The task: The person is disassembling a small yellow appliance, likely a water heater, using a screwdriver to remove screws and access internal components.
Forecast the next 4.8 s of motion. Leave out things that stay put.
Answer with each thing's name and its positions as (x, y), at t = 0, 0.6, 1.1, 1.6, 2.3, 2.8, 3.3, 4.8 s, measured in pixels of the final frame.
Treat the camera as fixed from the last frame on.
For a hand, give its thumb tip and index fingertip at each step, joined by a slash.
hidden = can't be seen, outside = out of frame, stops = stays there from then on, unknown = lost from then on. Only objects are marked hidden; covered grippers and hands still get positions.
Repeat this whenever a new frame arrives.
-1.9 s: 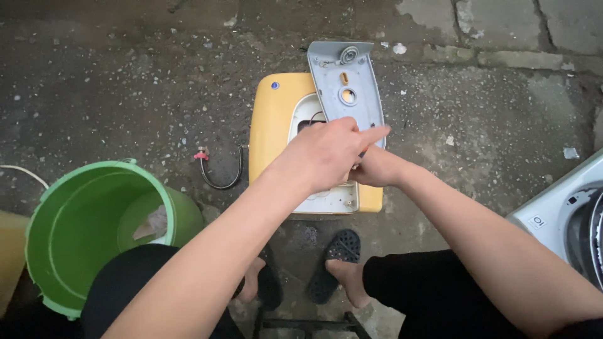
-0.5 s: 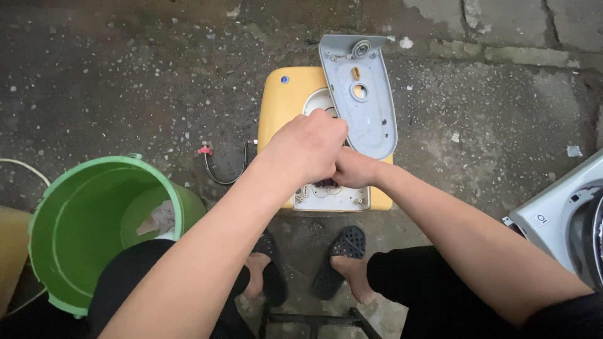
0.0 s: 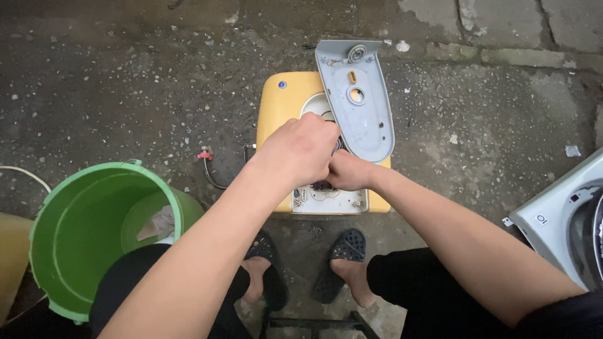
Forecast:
left hand: (314, 153)/(319, 154) (319, 147)/(321, 148) (321, 139)/(322, 145) (319, 168)/(327, 172) (340, 172)/(356, 127) (327, 155)/(325, 153) (332, 156)/(327, 166) (327, 151)/(329, 159)
right hand: (322, 176)/(311, 169) (324, 175)/(314, 170) (322, 171)/(310, 163) (320, 180)/(314, 172) (331, 167)/(321, 154) (326, 177)/(319, 161) (325, 183)/(323, 166) (335, 191)/(330, 172)

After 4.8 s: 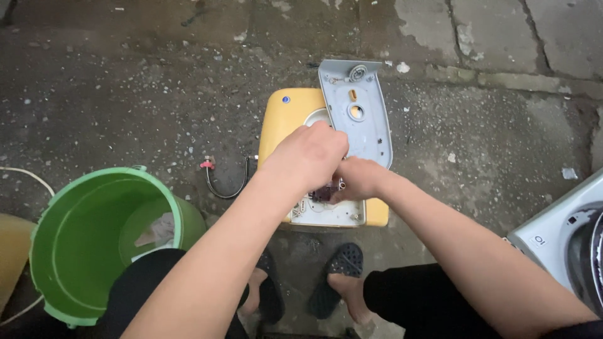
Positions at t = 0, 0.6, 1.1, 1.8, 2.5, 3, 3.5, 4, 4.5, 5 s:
orange and blue screwdriver: hidden hidden hidden hidden hidden hidden hidden hidden (305, 63) (292, 78)
small metal screw: hidden hidden hidden hidden hidden hidden hidden hidden (371, 141) (367, 159)
left hand: (327, 163)/(329, 170) (325, 159)/(326, 166) (326, 169)/(336, 163) (330, 169)/(326, 171) (332, 174)/(334, 167) (330, 184)/(344, 177) (314, 185)/(347, 165) (319, 179)/(346, 168) (325, 48)/(288, 10) (279, 26)/(251, 10)
right hand: (333, 203)/(330, 184) (325, 198)/(330, 183) (322, 199)/(321, 178) (317, 184)/(328, 171) (389, 162)/(388, 151) (380, 157)/(378, 152) (386, 141)/(385, 138) (391, 134)/(389, 126) (381, 145)/(381, 108) (374, 171)/(363, 125)

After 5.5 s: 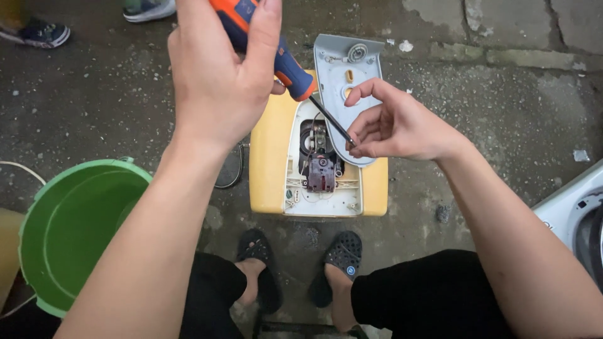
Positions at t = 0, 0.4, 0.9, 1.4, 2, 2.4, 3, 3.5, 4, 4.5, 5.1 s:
orange and blue screwdriver: (280, 61) (290, 69) (302, 80) (307, 83) (311, 87) (312, 87) (315, 90) (318, 93) (323, 106) (338, 169) (337, 176)
left hand: (273, 2)/outside (285, 13)/(257, 14) (303, 25)/(274, 50) (304, 29)/(289, 61) (317, 31)/(297, 63) (316, 29)/(302, 63) (321, 36)/(297, 59) (324, 41)/(308, 64) (347, 123)/(334, 84) (337, 183)/(343, 163) (333, 192)/(339, 177)
right hand: (360, 155)/(350, 110) (361, 158)/(350, 114) (357, 156)/(344, 119) (352, 160)/(341, 121) (352, 160)/(339, 123) (355, 158)/(339, 122) (353, 157)/(337, 124) (353, 156)/(336, 123) (336, 173)/(322, 143) (313, 190)/(314, 189) (315, 193)/(317, 189)

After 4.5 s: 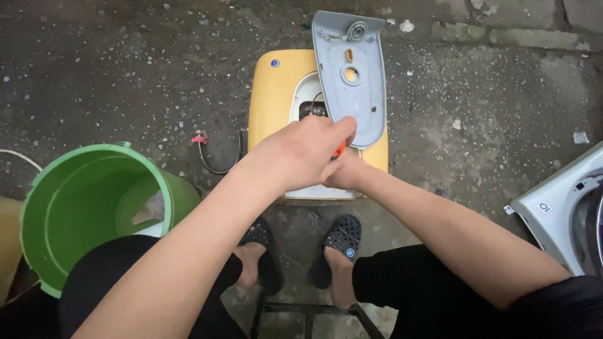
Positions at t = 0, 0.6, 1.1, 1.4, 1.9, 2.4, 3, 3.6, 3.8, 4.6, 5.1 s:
orange and blue screwdriver: (339, 149) (338, 157) (339, 154) (338, 155) (347, 149) (344, 137) (342, 142) (332, 141) (337, 147) (329, 145) (325, 139)
left hand: (338, 163)/(345, 143) (334, 172)/(340, 157) (336, 175)/(341, 157) (338, 175)/(343, 157) (361, 156)/(351, 148) (356, 146)/(344, 144) (345, 144)/(339, 150) (347, 148)/(356, 143) (338, 146)/(351, 145) (328, 144)/(352, 139) (329, 146)/(338, 134)
right hand: (313, 173)/(315, 171) (316, 176)/(317, 172) (327, 163)/(328, 158) (315, 167)/(316, 162) (311, 172)/(312, 166) (308, 171)/(310, 163) (311, 174)/(313, 165) (312, 172)/(308, 161) (316, 172)/(309, 164) (337, 166)/(320, 135) (318, 179)/(313, 129)

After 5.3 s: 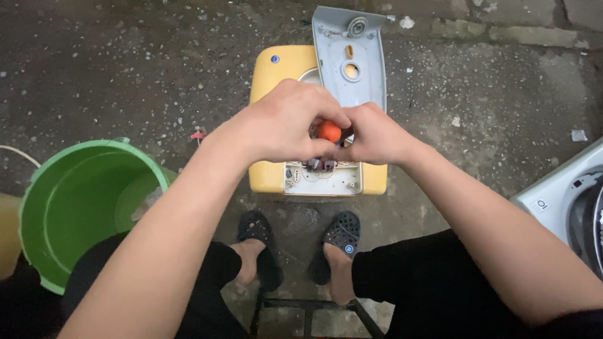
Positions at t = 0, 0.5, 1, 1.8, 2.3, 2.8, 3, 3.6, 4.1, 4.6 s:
orange and blue screwdriver: (329, 134) (331, 137) (325, 131) (338, 139) (340, 142) hidden hidden hidden hidden hidden
gray plastic cover: (351, 72) (351, 72) (351, 72) (349, 76) (332, 98) stops
left hand: (334, 148)/(345, 130) (344, 151)/(346, 136) (339, 145)/(342, 130) (331, 147)/(354, 135) (334, 148)/(349, 145) (379, 180)/(371, 173) (377, 185)/(376, 178) (351, 150)/(362, 145) (347, 144)/(343, 149) (354, 139)/(344, 146)
right hand: (326, 156)/(329, 137) (330, 161)/(329, 144) (384, 111)/(395, 101) (387, 124)/(390, 117) (386, 123)/(383, 113) (373, 110)/(370, 101) (368, 114)/(366, 109) (369, 110)/(364, 106) (377, 106)/(370, 93) (376, 111)/(371, 99)

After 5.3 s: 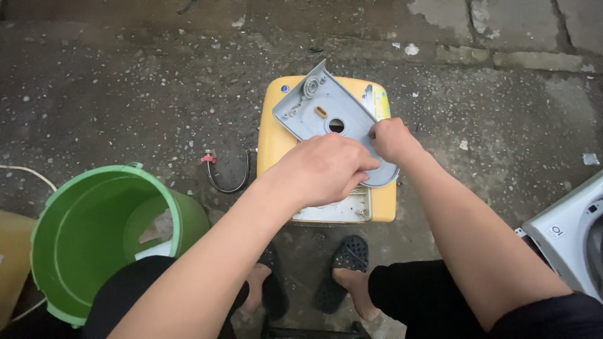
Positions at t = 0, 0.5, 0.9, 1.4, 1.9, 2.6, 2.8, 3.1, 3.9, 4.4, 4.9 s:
orange and blue screwdriver: hidden (348, 152) (342, 157) (347, 161) (353, 165) (351, 175) (350, 178) (350, 174) (345, 173) (349, 177) (350, 175)
left hand: (365, 175)/(355, 181) (355, 160)/(355, 157) (337, 157)/(345, 156) (346, 179)/(356, 171) (350, 178)/(347, 169) (356, 180)/(360, 184) (353, 190)/(341, 191) (344, 183)/(350, 182) (350, 196)/(340, 183) (345, 191)/(349, 183) (341, 192)/(344, 171)
right hand: (376, 144)/(372, 137) (375, 131)/(371, 123) (385, 128)/(378, 111) (387, 144)/(377, 136) (381, 143)/(368, 128) (354, 179)/(345, 178) (352, 184)/(344, 180) (351, 187)/(340, 181) (349, 185)/(352, 177) (355, 184)/(351, 174) (373, 158)/(348, 144)

